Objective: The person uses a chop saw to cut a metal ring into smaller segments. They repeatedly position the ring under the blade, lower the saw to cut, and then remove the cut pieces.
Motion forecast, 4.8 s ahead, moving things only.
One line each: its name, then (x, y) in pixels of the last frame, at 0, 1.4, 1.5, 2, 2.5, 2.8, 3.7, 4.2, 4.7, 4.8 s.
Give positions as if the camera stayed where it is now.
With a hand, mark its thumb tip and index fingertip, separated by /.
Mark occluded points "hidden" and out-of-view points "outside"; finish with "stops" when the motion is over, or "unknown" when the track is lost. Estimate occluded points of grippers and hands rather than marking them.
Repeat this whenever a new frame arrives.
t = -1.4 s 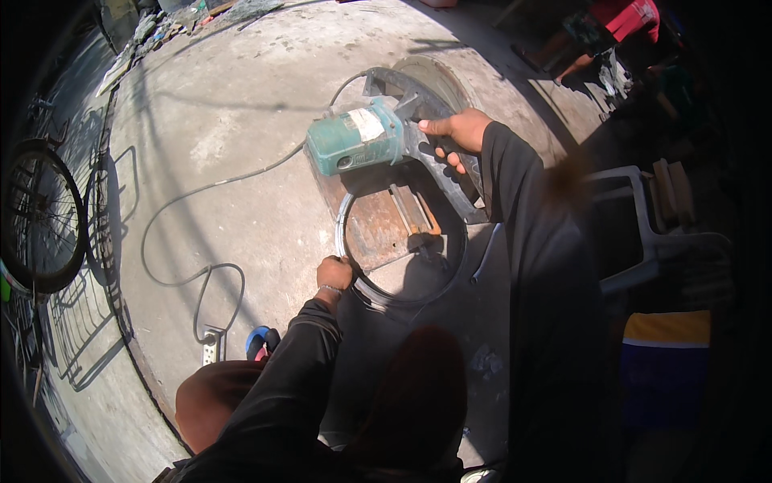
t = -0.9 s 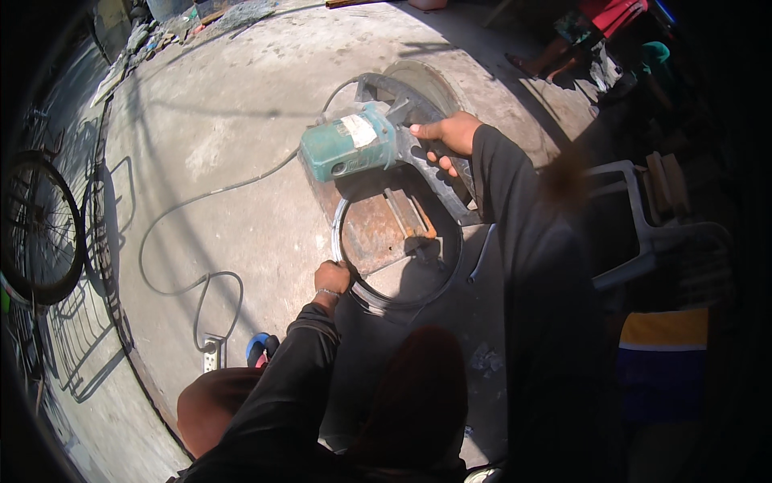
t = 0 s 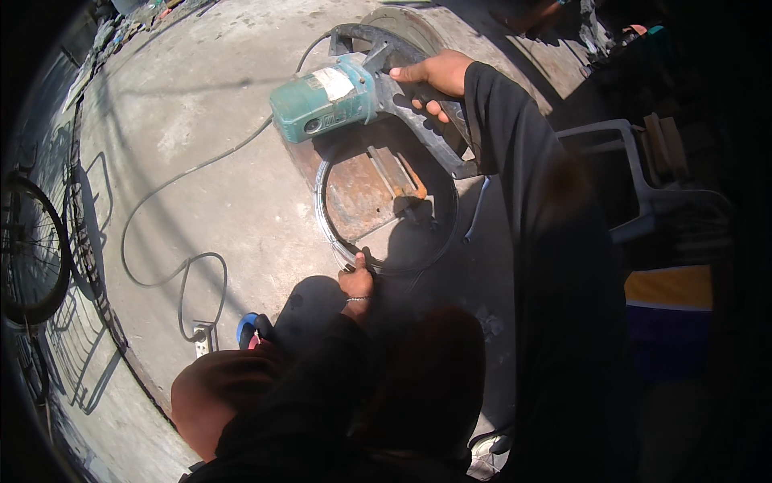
teal and black chop saw: (368, 118) (361, 100) (348, 99) (371, 106) stops
left hand: (360, 252)/(351, 269) (357, 248)/(362, 251) (356, 247)/(361, 248) (352, 253)/(356, 258) (307, 211)/(292, 209) (312, 175)/(299, 172) (319, 186)/(308, 184) (321, 177)/(308, 183) (330, 180)/(315, 176) (299, 184)/(286, 195)
right hand: (389, 76)/(411, 97) (388, 71)/(421, 55) (417, 65)/(450, 41) (423, 256)/(417, 266) (406, 247)/(407, 253) (416, 258)/(416, 261) stops

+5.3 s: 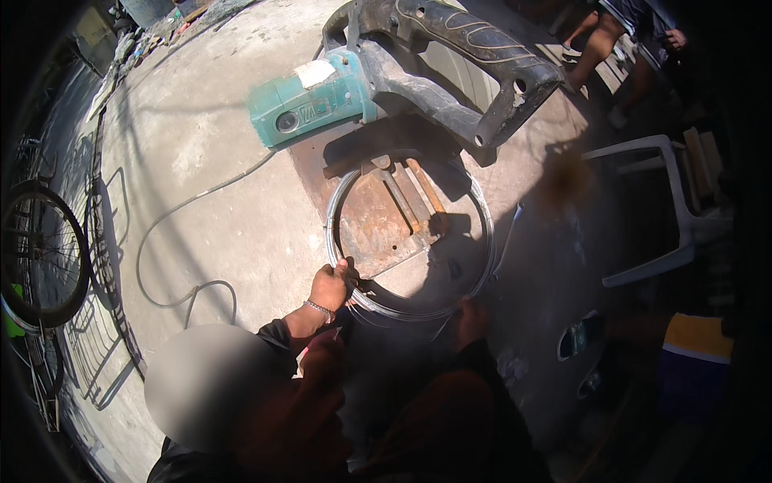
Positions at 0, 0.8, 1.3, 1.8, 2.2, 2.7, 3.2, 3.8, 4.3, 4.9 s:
left hand: (339, 261)/(341, 275) (337, 268)/(339, 282) (347, 268)/(346, 282) (345, 269)/(346, 284) (349, 271)/(346, 287) (349, 271)/(347, 287) (348, 272)/(346, 287) (349, 271)/(349, 285) (347, 274)/(347, 290) (349, 279)/(347, 290)
right hand: (461, 298)/(464, 299) (410, 179)/(416, 175) (397, 167)/(400, 162) (394, 170)/(398, 164) (397, 172)/(401, 164) (405, 167)/(415, 171) (398, 166)/(412, 161) (401, 169)/(410, 169) (398, 165)/(408, 166) (398, 162)/(401, 169)

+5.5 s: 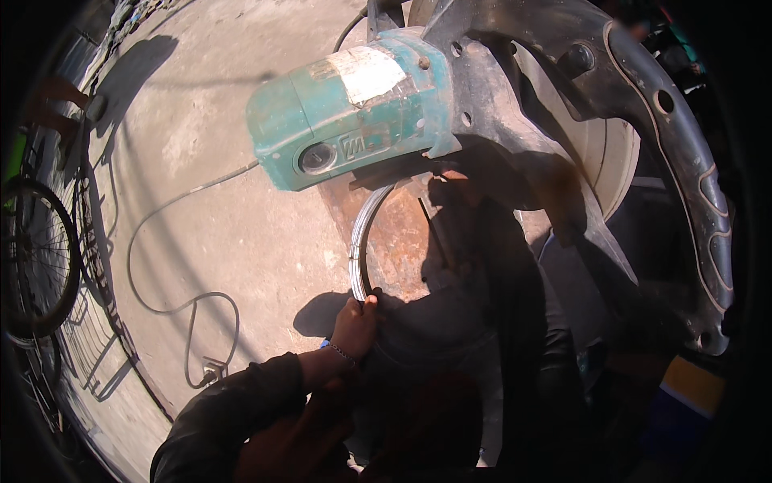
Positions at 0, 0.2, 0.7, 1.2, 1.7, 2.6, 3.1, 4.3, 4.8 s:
teal and black chop saw: (449, 130) (449, 130) (449, 130) (436, 124) (441, 120) (446, 122) (463, 106) (416, 103) (405, 102)
silver metal wire ring coil: (438, 262) (439, 259) (445, 257) (440, 247) (456, 254) (457, 256) (444, 246) (432, 250) (430, 252)
left hand: (374, 296)/(369, 310) (376, 293)/(369, 309) (372, 282)/(365, 299) (367, 272)/(364, 289) (374, 279)/(367, 294) (378, 283)/(366, 296) (371, 274)/(367, 290) (356, 228)/(348, 225) (355, 228)/(347, 224)
right hand: (443, 168)/(444, 169) (445, 169)/(446, 168) (573, 218)/(580, 204) (590, 92)/(573, 34) (631, 149)/(609, 62) (615, 154)/(603, 70) outside (478, 310)/(486, 296) (476, 283)/(471, 282)

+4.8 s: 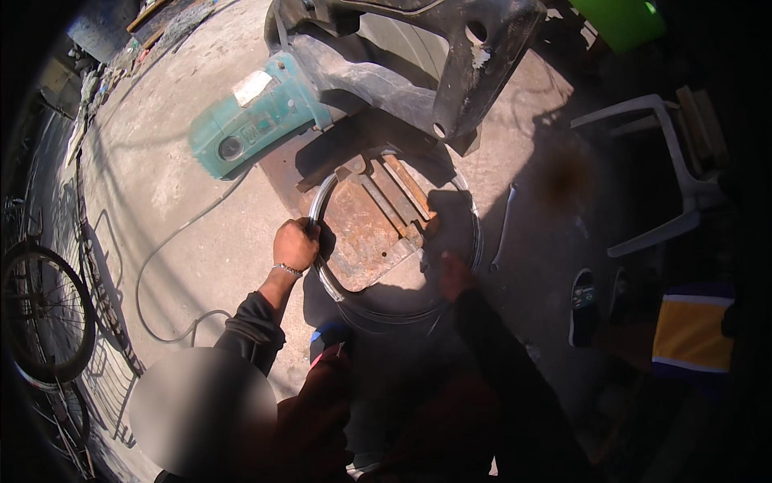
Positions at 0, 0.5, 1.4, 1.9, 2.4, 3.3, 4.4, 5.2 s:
left hand: (316, 229)/(310, 228) (398, 242)/(377, 224) (425, 243)/(406, 232) (413, 263)/(398, 205) (405, 259)/(397, 207) (407, 261)/(400, 205) (318, 233)/(314, 230) (316, 234)/(311, 232)
right hand: (443, 254)/(441, 256) (440, 254)/(432, 260) (436, 256)/(438, 258) (396, 217)/(403, 215) (399, 224)/(407, 223) (415, 215)/(421, 221) (423, 266)/(436, 253) (444, 250)/(418, 274)

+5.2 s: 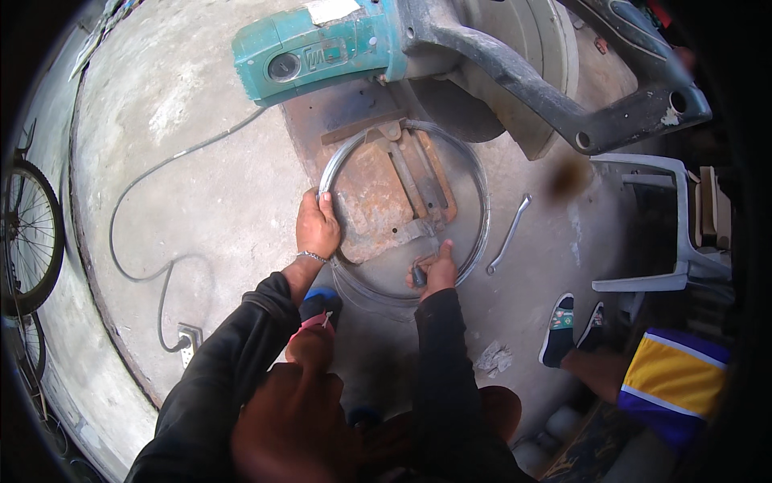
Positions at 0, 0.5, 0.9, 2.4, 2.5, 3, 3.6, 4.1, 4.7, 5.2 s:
left hand: (325, 192)/(319, 189) (324, 192)/(320, 190) (322, 193)/(320, 190) (317, 192)/(316, 194) (321, 193)/(317, 196) (399, 141)/(389, 113) (401, 122)/(388, 113) (395, 124)/(388, 119) (391, 129)/(381, 104) (318, 187)/(309, 197)
right hand: (450, 240)/(418, 258) (399, 264)/(415, 263) (408, 265)/(416, 264) (483, 259)/(495, 265) (476, 257)/(488, 263) (471, 254)/(483, 251) (464, 255)/(479, 253) (468, 252)/(480, 254) (471, 253)/(484, 255) (471, 246)/(471, 250)

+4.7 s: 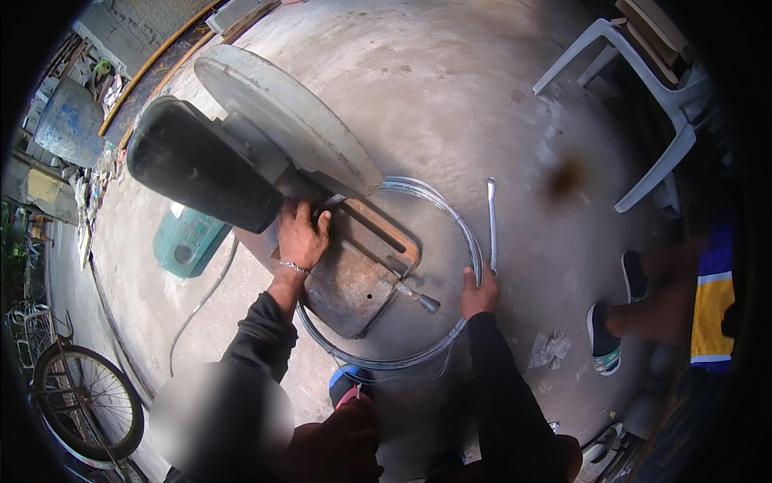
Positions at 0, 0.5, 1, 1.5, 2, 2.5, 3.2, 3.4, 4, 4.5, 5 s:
teal and black chop saw: (268, 187) (268, 187) (268, 187) (268, 187) (268, 187) (281, 191) (297, 206) (270, 198) (259, 182) (294, 162) (306, 160)
left hand: (324, 214)/(306, 199) (303, 288)/(304, 298) (309, 288)/(307, 296) (308, 292)/(303, 300) (309, 287)/(304, 294) (312, 282)/(309, 289) (309, 283)/(306, 292) (308, 284)/(306, 292) (309, 289)/(306, 300) (321, 314)/(328, 321) (321, 312)/(326, 324)
right hand: (466, 270)/(484, 263) (468, 261)/(474, 263) (477, 252)/(490, 249) (471, 256)/(482, 255) (493, 173)/(503, 165) (276, 171)/(287, 130) (377, 251)/(357, 202) (231, 136)/(254, 107) (439, 231)/(449, 208) (444, 285)/(433, 297) (424, 306)/(427, 304)

